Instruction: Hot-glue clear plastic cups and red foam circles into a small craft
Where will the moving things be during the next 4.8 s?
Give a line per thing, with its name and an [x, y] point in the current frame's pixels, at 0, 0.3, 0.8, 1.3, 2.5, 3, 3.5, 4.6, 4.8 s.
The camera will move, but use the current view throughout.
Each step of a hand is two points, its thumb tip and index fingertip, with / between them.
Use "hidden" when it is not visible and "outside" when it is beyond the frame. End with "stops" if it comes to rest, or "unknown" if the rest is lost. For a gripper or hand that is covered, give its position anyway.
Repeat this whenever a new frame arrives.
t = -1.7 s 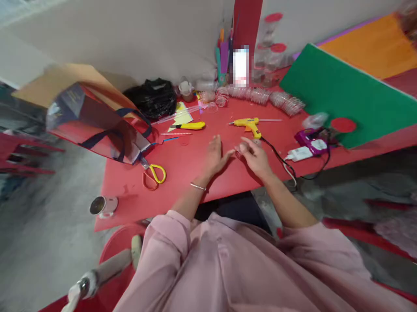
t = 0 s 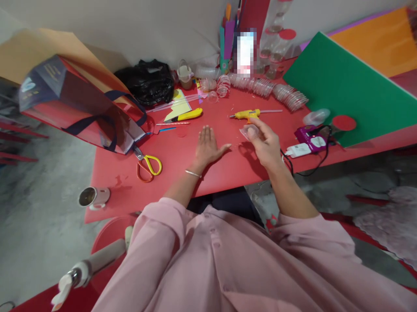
small clear plastic cup: [251, 132] [252, 132] [251, 134] [237, 136] [218, 146] [218, 146] hidden [218, 126] [224, 122]
clear plastic dome-shaped cup piece: [247, 133] [248, 132] [246, 134] [231, 138] [259, 138] stops
left hand: [229, 147]/[213, 130] [272, 181]/[261, 152] [269, 202]/[272, 189] [217, 154]/[193, 141] [245, 164]/[271, 179] [219, 180]/[230, 178] [196, 155]/[175, 146] [235, 189]/[234, 161] [229, 150]/[211, 136]
right hand: [250, 130]/[248, 118] [250, 130]/[247, 115] [246, 134]/[243, 117] [233, 137]/[230, 121] [233, 198]/[223, 175] [264, 204]/[259, 195] unknown

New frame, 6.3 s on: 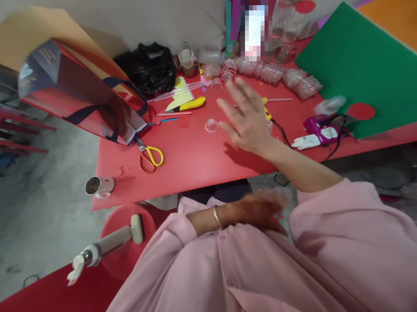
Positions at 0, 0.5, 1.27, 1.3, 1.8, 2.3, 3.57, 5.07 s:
small clear plastic cup: [211, 126] [211, 123] [192, 119] [193, 119] [197, 120] [198, 124] stops
left hand: [271, 223]/[274, 201] [192, 129]/[195, 125] [181, 115]/[190, 113] [184, 115]/[191, 114] [194, 127]/[194, 128] [204, 134]/[205, 137] unknown
right hand: [222, 127]/[217, 104] [205, 120]/[210, 106] [191, 126]/[191, 105] [190, 126]/[190, 106] [195, 124]/[197, 104] [198, 126]/[197, 108] [196, 130]/[197, 113] [195, 129]/[195, 112]

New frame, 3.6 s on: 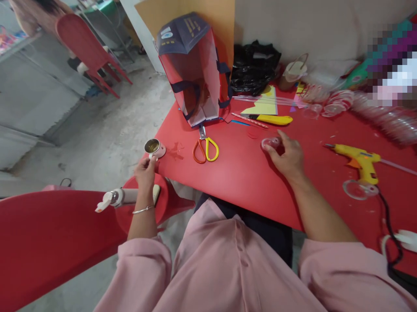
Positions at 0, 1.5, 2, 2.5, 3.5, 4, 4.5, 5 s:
small clear plastic cup: [270, 144] [271, 143] [270, 145] [270, 145] [268, 144] [265, 145] [256, 137] [246, 129]
white mug with steel rim: hidden hidden hidden [214, 202] [152, 153] stops
right hand: [266, 146]/[277, 130] [267, 146]/[276, 129] [267, 146]/[276, 129] [266, 146]/[276, 130] [264, 147]/[273, 129] [270, 148]/[274, 125] [255, 149]/[262, 131] [259, 145]/[263, 133]

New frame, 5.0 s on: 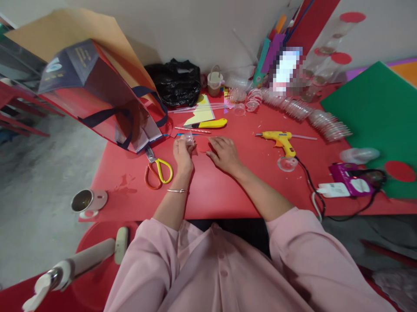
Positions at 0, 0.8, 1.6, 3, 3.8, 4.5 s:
small clear plastic cup: [188, 141] [196, 141] [197, 141] [203, 144] [208, 144] [207, 145]
clear plastic dome-shaped cup piece: [287, 163] [287, 163] [287, 163] [230, 152] stops
yellow hot glue gun: [279, 139] [279, 139] [279, 139] [279, 139] [290, 128] [240, 131]
left hand: [182, 136]/[185, 141] [192, 135]/[193, 141] [194, 138]/[193, 137] [198, 137]/[200, 139] [205, 142]/[203, 138] [199, 139]/[204, 140]
right hand: [206, 152]/[207, 140] [213, 144]/[211, 141] [239, 156]/[239, 144] [236, 149]/[239, 136] [288, 141]/[292, 137] [232, 142]/[246, 135]

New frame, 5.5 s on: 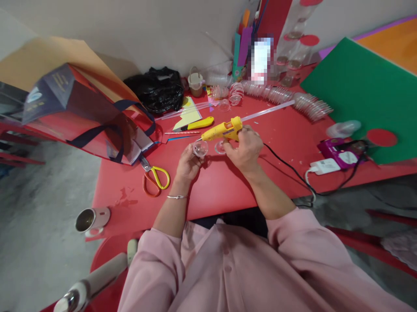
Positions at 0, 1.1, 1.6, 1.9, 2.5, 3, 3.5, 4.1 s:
small clear plastic cup: [200, 148] [199, 148] [195, 148] [194, 147] [191, 146] [189, 145] stops
left hand: [191, 141]/[198, 145] [188, 140]/[197, 145] [186, 140]/[194, 146] [183, 140]/[193, 146] [181, 140]/[191, 146] [178, 140]/[188, 146] stops

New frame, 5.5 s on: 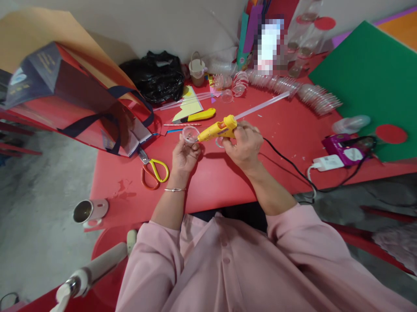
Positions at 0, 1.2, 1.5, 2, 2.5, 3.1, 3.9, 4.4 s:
small clear plastic cup: [190, 135] [194, 136] [196, 136] [198, 137] [200, 138] stops
yellow hot glue gun: [220, 128] [220, 128] [220, 128] [221, 127] [222, 126] [225, 124] [228, 121] [229, 120]
left hand: [181, 132]/[189, 137] [188, 132]/[192, 136] [189, 133]/[193, 138] [190, 133]/[195, 138] [192, 134]/[197, 137] stops
right hand: [227, 136]/[229, 130] [228, 136]/[229, 129] [227, 136]/[229, 128] [228, 135]/[230, 127] [230, 135]/[231, 122] [232, 134]/[233, 124] [236, 132]/[236, 121] [237, 131]/[237, 121]

